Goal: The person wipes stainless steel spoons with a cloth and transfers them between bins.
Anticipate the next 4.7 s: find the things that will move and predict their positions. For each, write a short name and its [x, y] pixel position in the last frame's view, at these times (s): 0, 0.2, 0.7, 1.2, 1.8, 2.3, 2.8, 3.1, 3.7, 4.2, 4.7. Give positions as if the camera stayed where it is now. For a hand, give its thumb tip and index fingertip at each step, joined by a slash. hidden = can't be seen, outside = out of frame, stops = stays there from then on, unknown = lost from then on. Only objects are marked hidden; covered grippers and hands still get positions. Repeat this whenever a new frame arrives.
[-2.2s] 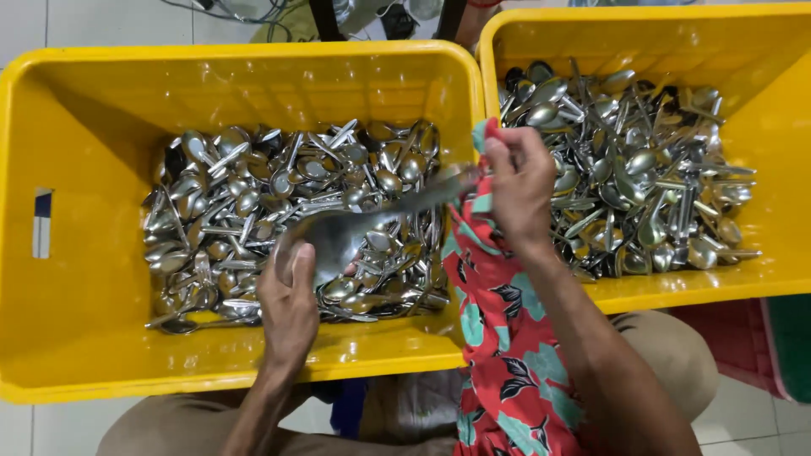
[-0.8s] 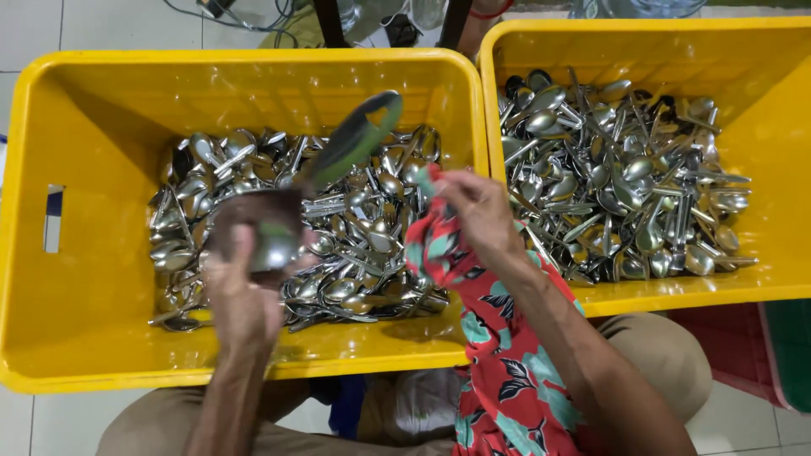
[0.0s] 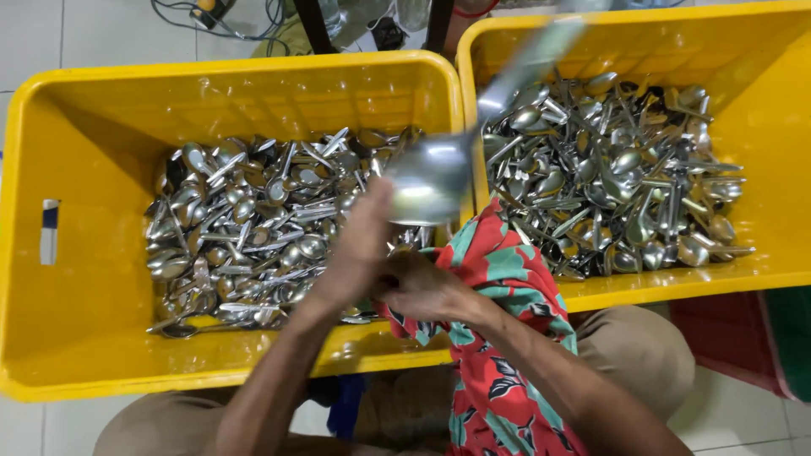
red floral cloth: [504, 310] [497, 283] [508, 310] [510, 310] [510, 299] [491, 329] [495, 315] [484, 314] [475, 331] [478, 333] [482, 329]
large steel serving spoon: [471, 133] [643, 209] stops
steel spoon: hidden hidden hidden hidden hidden [341, 202] [356, 220] [337, 229] [356, 261] [340, 256] [372, 190]
left hand: [387, 189]/[413, 195] [533, 298]/[490, 252] [616, 333]/[600, 303] [388, 175]/[395, 159] [357, 187]/[359, 183] [300, 221]/[306, 242] [323, 233]/[323, 253] [266, 229]/[282, 251] [321, 246]/[315, 262] [293, 228]/[289, 254] [403, 283]/[392, 286]
right hand: [379, 292]/[372, 289] [379, 292]/[370, 289] [385, 288]/[377, 285] [391, 312]/[380, 315] [388, 311]/[385, 307] [398, 201]/[402, 192] [362, 232]/[359, 226] [438, 165]/[437, 164] [362, 265]/[359, 259] [384, 274]/[388, 267] [399, 225]/[394, 226]

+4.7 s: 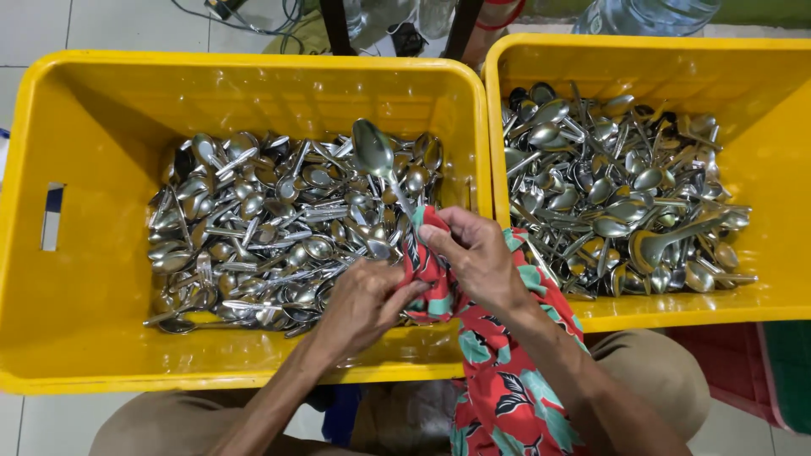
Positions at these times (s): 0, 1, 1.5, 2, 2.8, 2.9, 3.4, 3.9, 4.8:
red floral cloth: [504, 342] [519, 327] [507, 344] [522, 324] [519, 328] [525, 327] [504, 343] [519, 331] [515, 332]
steel spoon: [398, 194] [383, 241] [380, 250] [383, 253] [384, 249] [387, 255] [393, 250] [380, 239] [396, 273]
left hand: [423, 290]/[410, 292] [379, 254]/[391, 278] [374, 257]/[392, 283] [386, 260]/[394, 278] [384, 266]/[390, 260] [384, 267]/[389, 256] [382, 265]/[382, 252] [375, 255]/[383, 262] [364, 236]/[374, 247]
right hand: [425, 231]/[418, 231] [405, 248]/[398, 232] [432, 206]/[429, 200] [404, 250]/[395, 229] [406, 242]/[397, 227] [404, 241]/[395, 227] [439, 196]/[433, 185] [401, 244]/[397, 231] [392, 260]/[392, 264]

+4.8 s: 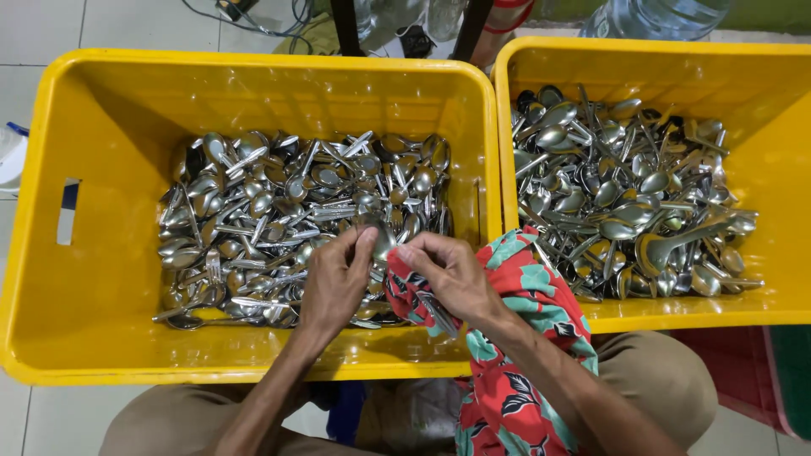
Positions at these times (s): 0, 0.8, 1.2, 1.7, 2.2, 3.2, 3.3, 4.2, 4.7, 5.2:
red floral cloth: [522, 332] [525, 332] [509, 351] [521, 344] [530, 337] [539, 309] [542, 312] [520, 343] [520, 339] [511, 342]
steel spoon: [403, 272] [357, 231] [383, 242] [394, 253] [398, 175] [692, 255] stops
left hand: [372, 235]/[381, 246] [359, 220]/[382, 225] [372, 247]/[394, 260] [393, 263]/[402, 268] [411, 222]/[419, 227] [361, 160]/[365, 151] [347, 151]/[353, 139] [369, 246]/[377, 250] [379, 256]/[389, 269] [363, 253]/[373, 262]
right hand: [400, 259]/[399, 263] [392, 267]/[390, 264] [430, 232]/[433, 216] [430, 217]/[436, 216] [438, 264]/[429, 248] [413, 252]/[418, 242] [414, 251]/[418, 240] [415, 234]/[413, 218] [416, 229]/[417, 225] [449, 209]/[450, 206]

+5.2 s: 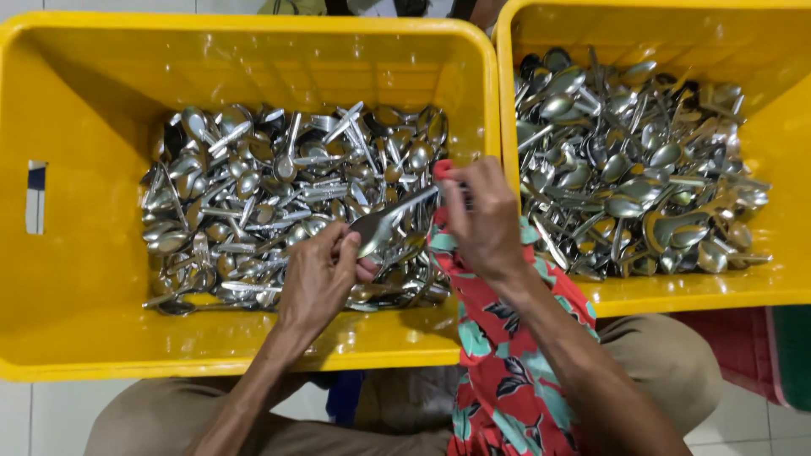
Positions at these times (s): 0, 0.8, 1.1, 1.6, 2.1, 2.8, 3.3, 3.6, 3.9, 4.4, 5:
red floral cloth: [507, 329] [508, 332] [510, 332] [506, 332] [523, 326] [515, 336] [499, 323] [507, 329] [508, 330] [508, 333] [521, 329]
steel spoon: [398, 213] [395, 215] [401, 201] [354, 227] [390, 240] [382, 244] [371, 226] [363, 227] [344, 220] [391, 252] [391, 247]
left hand: [353, 236]/[364, 246] [346, 218]/[349, 211] [437, 293]/[428, 293] [346, 213]/[368, 233] [382, 255]/[387, 270] [377, 248]/[386, 271] [379, 223]/[403, 227] [391, 240]/[394, 222] [350, 225]/[379, 220] [387, 252]/[391, 282] [385, 254]/[392, 285]
right hand: [444, 189]/[445, 186] [413, 235]/[417, 227] [416, 221]/[419, 228] [419, 231]/[409, 227] [403, 244]/[398, 233] [424, 212]/[424, 203] [454, 205]/[439, 208] [421, 236]/[416, 232] [422, 231]/[414, 229] [422, 226]/[428, 209] [410, 239]/[405, 224]

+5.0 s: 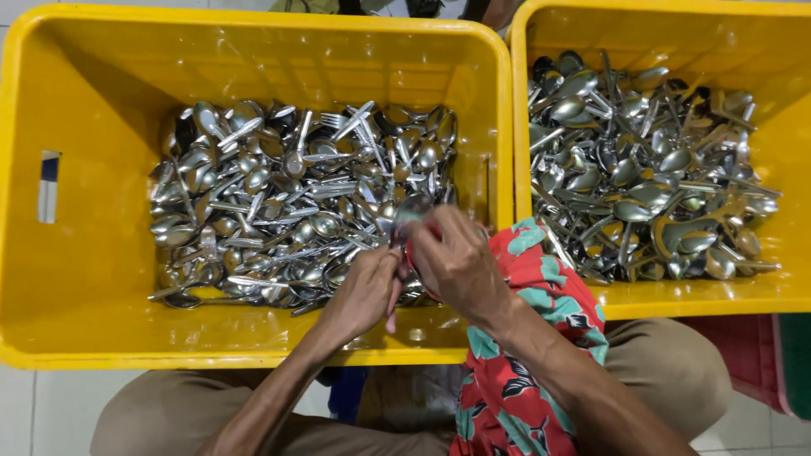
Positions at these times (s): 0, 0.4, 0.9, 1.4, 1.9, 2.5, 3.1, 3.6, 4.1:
red floral cloth: [526, 327] [521, 330] [529, 320] [509, 328] [526, 321] [526, 324] [527, 325] [514, 334] [519, 336]
steel spoon: [395, 244] [396, 248] [395, 236] [390, 249] [398, 241] [397, 242] [398, 246] [393, 244] [392, 228]
left hand: [390, 251]/[396, 282] [392, 253]/[402, 280] [392, 251]/[395, 281] [382, 242]/[402, 271] [394, 245]/[394, 281] [390, 263]/[401, 278] [398, 258]/[401, 280] [395, 249]/[400, 275] [385, 242]/[397, 264]
right hand: [416, 236]/[411, 221] [416, 238]/[409, 220] [410, 242]/[413, 238] [470, 193]/[470, 179] [416, 242]/[407, 225] [410, 249]/[406, 231] [413, 244]/[416, 233] [422, 218]/[427, 206] [426, 227]/[425, 215]

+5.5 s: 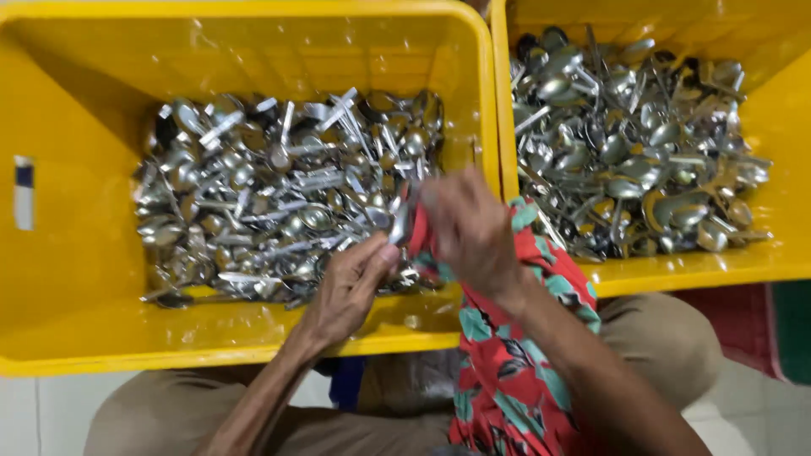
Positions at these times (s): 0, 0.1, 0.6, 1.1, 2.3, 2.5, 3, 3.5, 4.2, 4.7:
red floral cloth: [509, 323] [506, 318] [507, 318] [510, 318] [508, 314] [516, 306] [519, 308] [510, 305] [507, 308] [519, 307]
steel spoon: [394, 238] [393, 240] [383, 232] [375, 226] [369, 220] [380, 220] [382, 228] [359, 213] [386, 240] [356, 171]
left hand: [392, 253]/[392, 278] [391, 249]/[384, 273] [384, 238]/[381, 254] [375, 234]/[369, 241] [365, 228]/[364, 237] [376, 230]/[373, 231] [375, 240]/[380, 256] [376, 221]/[388, 209] [379, 239]/[390, 231] [348, 188]/[349, 186]
right hand: [426, 196]/[423, 183] [441, 173]/[439, 162] [413, 206]/[416, 197] [410, 209]/[416, 204] [426, 198]/[433, 187] [400, 223]/[402, 211] [407, 216]/[409, 212] [393, 230]/[396, 223] [400, 209]/[402, 204] [396, 254]/[395, 254]

